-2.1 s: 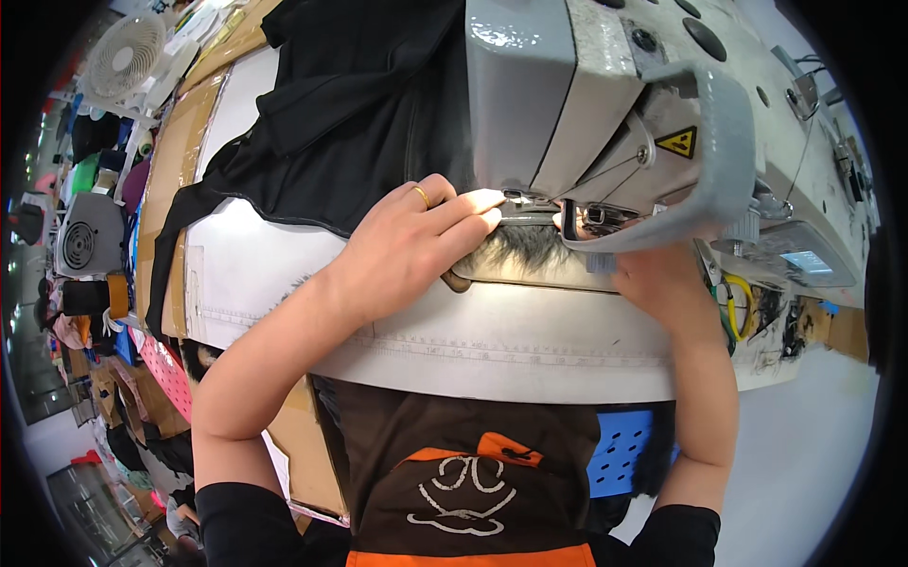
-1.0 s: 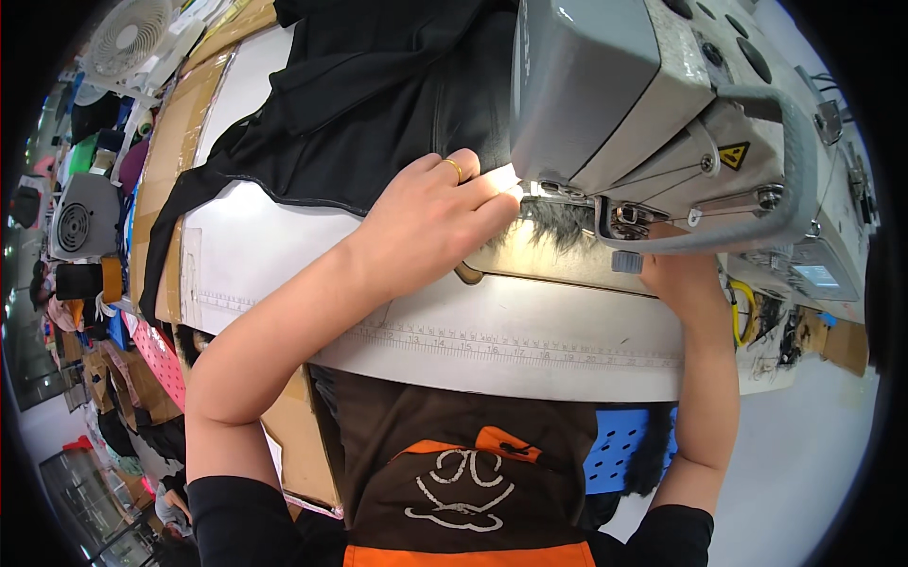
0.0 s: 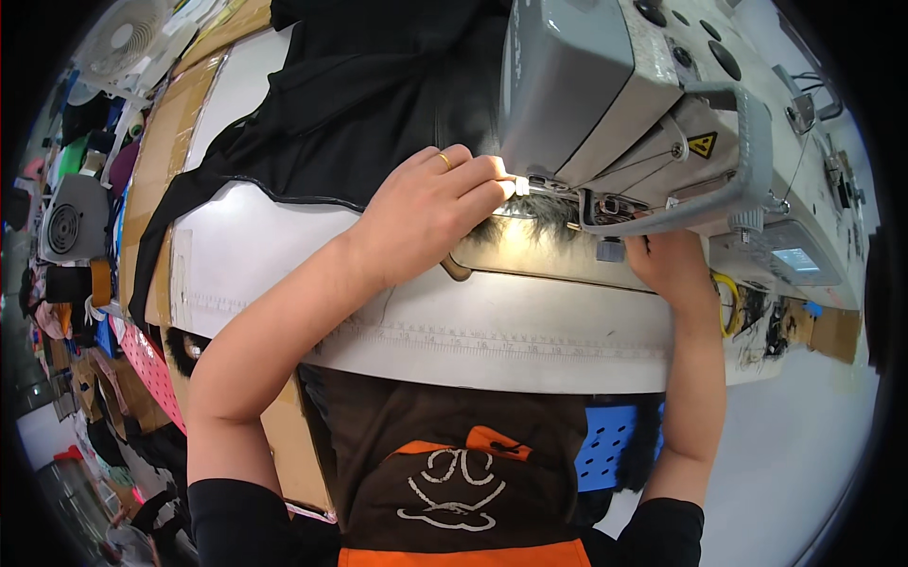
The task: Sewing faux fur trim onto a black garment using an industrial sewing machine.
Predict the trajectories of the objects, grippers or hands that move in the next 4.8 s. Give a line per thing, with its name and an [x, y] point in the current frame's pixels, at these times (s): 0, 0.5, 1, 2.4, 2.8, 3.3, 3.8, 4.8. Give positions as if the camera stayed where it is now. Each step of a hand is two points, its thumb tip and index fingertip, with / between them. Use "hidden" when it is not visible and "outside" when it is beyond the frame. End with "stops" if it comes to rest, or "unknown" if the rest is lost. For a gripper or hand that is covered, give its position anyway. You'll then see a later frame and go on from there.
black faux fur trim strip: [532, 214] [545, 207] [553, 199] [500, 220] [502, 221] [503, 224] [500, 219] [519, 228]
left hand: [476, 209]/[492, 195] [477, 220]/[490, 207] [474, 213]/[492, 199] [473, 208]/[478, 197] [468, 214]/[487, 193] [480, 200]/[491, 192] [474, 196]/[493, 179] [475, 228]/[492, 207]
right hand: [625, 234]/[632, 225] [626, 222]/[632, 221] [623, 209]/[628, 205] [593, 226]/[595, 229] [600, 227]/[589, 216] [592, 225]/[591, 216] [589, 223]/[588, 209] [600, 229]/[589, 219]

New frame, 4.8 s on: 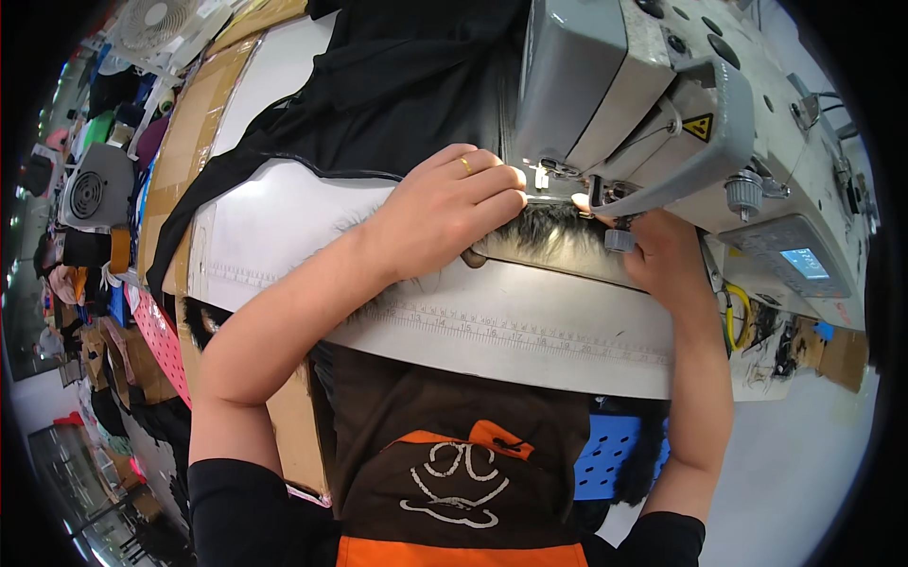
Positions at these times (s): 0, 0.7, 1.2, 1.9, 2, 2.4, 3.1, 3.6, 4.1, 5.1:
black garment: [404, 88] [407, 82] [410, 83] [417, 84] [416, 85] [422, 82] [415, 98] [416, 101] [416, 102] [419, 91]
black faux fur trim strip: [536, 224] [550, 212] [555, 211] [555, 211] [552, 210] [577, 205] [541, 234] [529, 230] [551, 226] [564, 211]
left hand: [493, 220]/[510, 200] [497, 210]/[505, 202] [504, 206]/[508, 199] [505, 201]/[522, 186] [504, 201]/[521, 186] [504, 194]/[515, 185] [499, 230]/[521, 209] [494, 217]/[513, 203] [494, 213]/[503, 202] [497, 207]/[506, 196]
right hand: [615, 232]/[605, 221] [628, 233]/[628, 226] [626, 229]/[619, 210] [624, 223]/[621, 210] unknown

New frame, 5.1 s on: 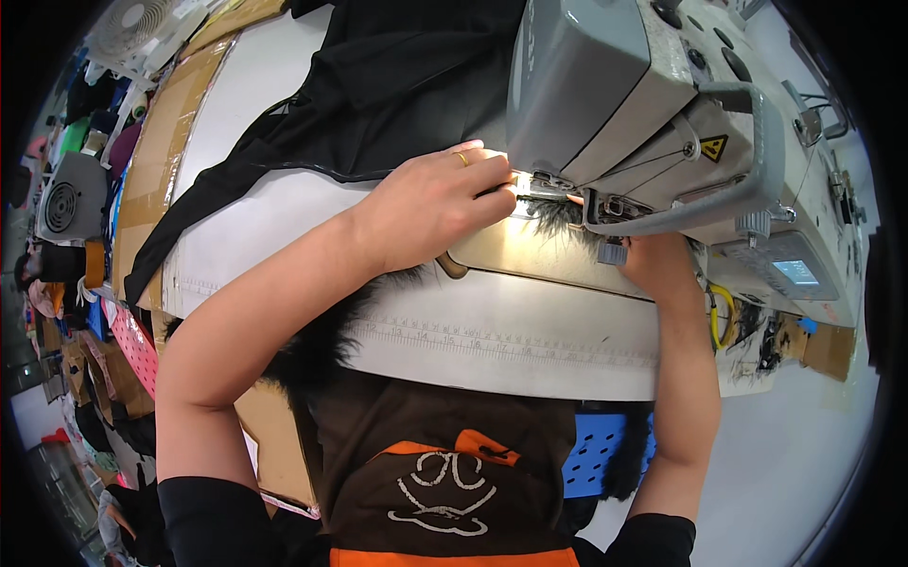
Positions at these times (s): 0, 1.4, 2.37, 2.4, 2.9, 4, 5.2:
black garment: [397, 92] [405, 85] [398, 111] [401, 107] [391, 64] [391, 54] [376, 57]
black faux fur trim strip: [548, 215] [562, 204] [545, 241] [549, 240] [419, 298] [585, 223] [438, 223]
left hand: [479, 213]/[489, 202] [481, 196]/[491, 186] [479, 228]/[490, 215] [481, 228]/[491, 215] [513, 217]/[502, 193] [573, 160]/[620, 107] [440, 291]/[451, 282]
right hand: [598, 224]/[599, 211] [618, 230]/[625, 220] [598, 232]/[582, 211] [597, 232]/[582, 210] [608, 211]/[595, 181] [551, 241]/[599, 162] [507, 176]/[466, 184]

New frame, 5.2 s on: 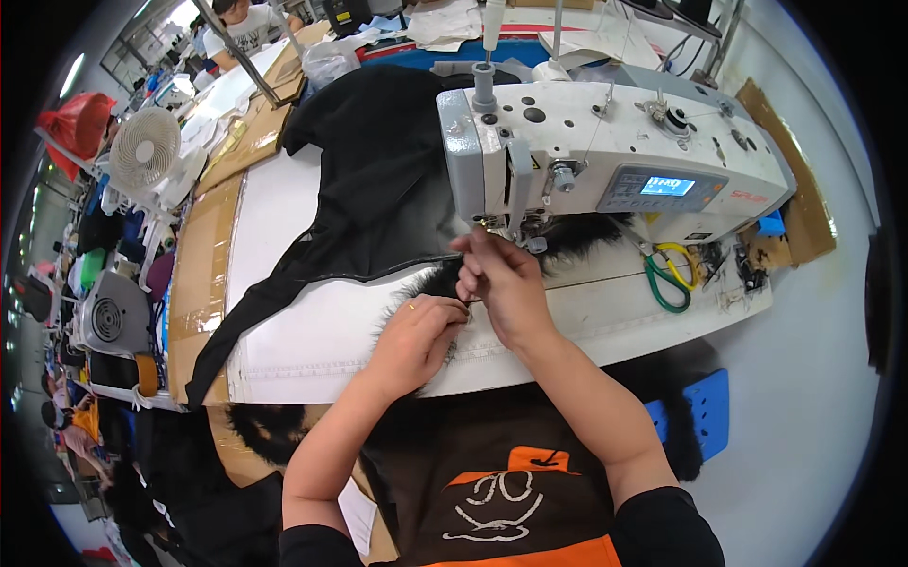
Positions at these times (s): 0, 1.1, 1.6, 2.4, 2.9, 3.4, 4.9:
black garment: [376, 184] [376, 184] [377, 174] [383, 189] [392, 191] [385, 206] [376, 224]
black faux fur trim strip: [440, 281] [448, 277] [495, 267] [544, 248] [535, 255] [524, 263] [472, 329]
scissors with green and yellow handles: [664, 268] [664, 268] [664, 268] [664, 268] [659, 275] [620, 313] [655, 279]
left hand: [456, 329]/[460, 318] [452, 324]/[459, 314] [468, 302]/[477, 288] [505, 286]/[517, 270] [498, 286]/[512, 276] [502, 287]/[510, 280] [484, 247]/[481, 249]
right hand: [471, 231]/[449, 247] [471, 231]/[464, 254] [552, 267]/[545, 276] [610, 338]/[601, 341] [675, 296]/[672, 251] [630, 335]/[626, 291] [519, 273]/[516, 267]

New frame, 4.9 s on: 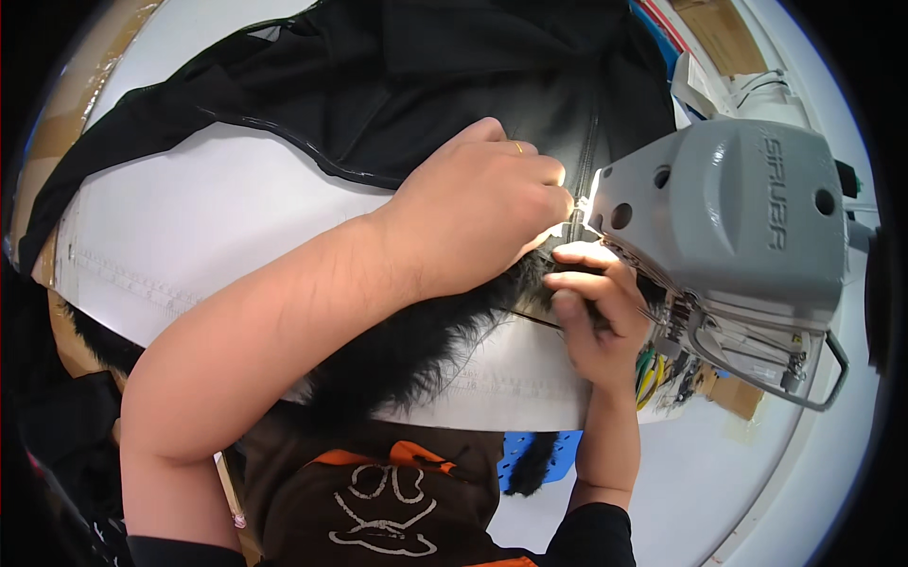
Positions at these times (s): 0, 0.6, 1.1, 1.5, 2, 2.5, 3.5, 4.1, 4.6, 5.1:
black garment: [426, 85] [423, 92] [420, 88] [419, 88] [417, 89] [423, 91] [472, 74] [453, 32] [448, 48] [454, 44]
black faux fur trim strip: [447, 319] [454, 331] [460, 326] [459, 325] [459, 326] [462, 329] [436, 348] [439, 263] [472, 276] [451, 270]
left hand: [533, 223]/[528, 223] [528, 226]/[527, 216] [528, 230]/[527, 217] [525, 232]/[529, 218] [529, 230]/[529, 220] [537, 229]/[533, 222] [529, 265]/[532, 259] [506, 165]/[526, 142] [487, 257]/[515, 239] [483, 236]/[517, 223]
right hand: [555, 290]/[553, 277] [593, 255]/[592, 243] [595, 254]/[593, 241] [595, 252]/[593, 239] [594, 252]/[593, 237] [584, 243]/[588, 227] [552, 289]/[553, 271] [534, 270]/[545, 243] [547, 276]/[535, 255] [553, 264]/[539, 245]

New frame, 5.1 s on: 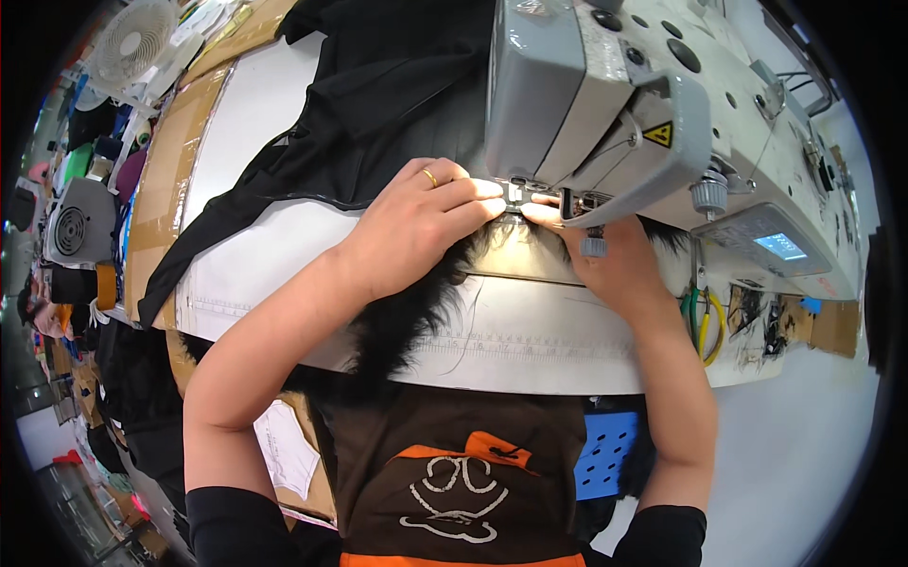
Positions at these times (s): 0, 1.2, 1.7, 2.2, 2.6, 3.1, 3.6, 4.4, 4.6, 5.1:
black faux fur trim strip: [461, 262] [495, 231] [521, 224] [533, 220] [534, 222] [536, 223] [542, 226] [536, 216] [516, 221] [506, 235]
left hand: [464, 226]/[487, 207] [443, 229]/[475, 208] [462, 226]/[495, 203] [466, 221]/[494, 200] [470, 219]/[494, 201] [470, 220]/[488, 203] [473, 223]/[498, 202] [474, 212]/[483, 201] [462, 223]/[474, 205] [456, 237]/[477, 217]
right hand: [565, 235]/[544, 223] [591, 247]/[546, 224] [603, 239]/[588, 232] [599, 258]/[602, 240] [597, 240]/[585, 232] [594, 243]/[594, 245] [591, 244]/[596, 246] [587, 232]/[590, 231] [589, 236]/[582, 230] [571, 245]/[540, 219]

